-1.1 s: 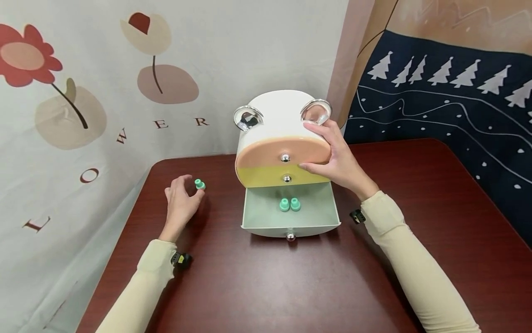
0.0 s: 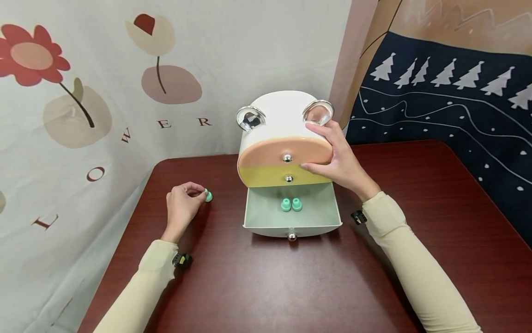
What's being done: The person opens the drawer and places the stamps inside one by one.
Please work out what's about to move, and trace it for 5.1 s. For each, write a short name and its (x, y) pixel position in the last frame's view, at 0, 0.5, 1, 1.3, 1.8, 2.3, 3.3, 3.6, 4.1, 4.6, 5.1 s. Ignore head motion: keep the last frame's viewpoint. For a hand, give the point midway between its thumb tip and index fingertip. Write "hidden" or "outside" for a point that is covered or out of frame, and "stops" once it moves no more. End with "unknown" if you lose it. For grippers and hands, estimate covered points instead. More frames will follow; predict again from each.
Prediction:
small green stamp: (208, 196) (215, 195) (233, 201) (244, 204) (275, 209) (292, 220) (294, 217) (294, 217) (294, 217) (294, 217) hidden
pale green drawer with silver knob: (292, 215) (292, 215) (292, 215) (292, 215) (292, 215) (292, 215) (292, 215) (292, 215) (292, 214) (293, 206) (289, 198)
left hand: (197, 192) (203, 194) (221, 198) (234, 202) (266, 209) (281, 216) (280, 216) (286, 239) (284, 243) (287, 228) (283, 209)

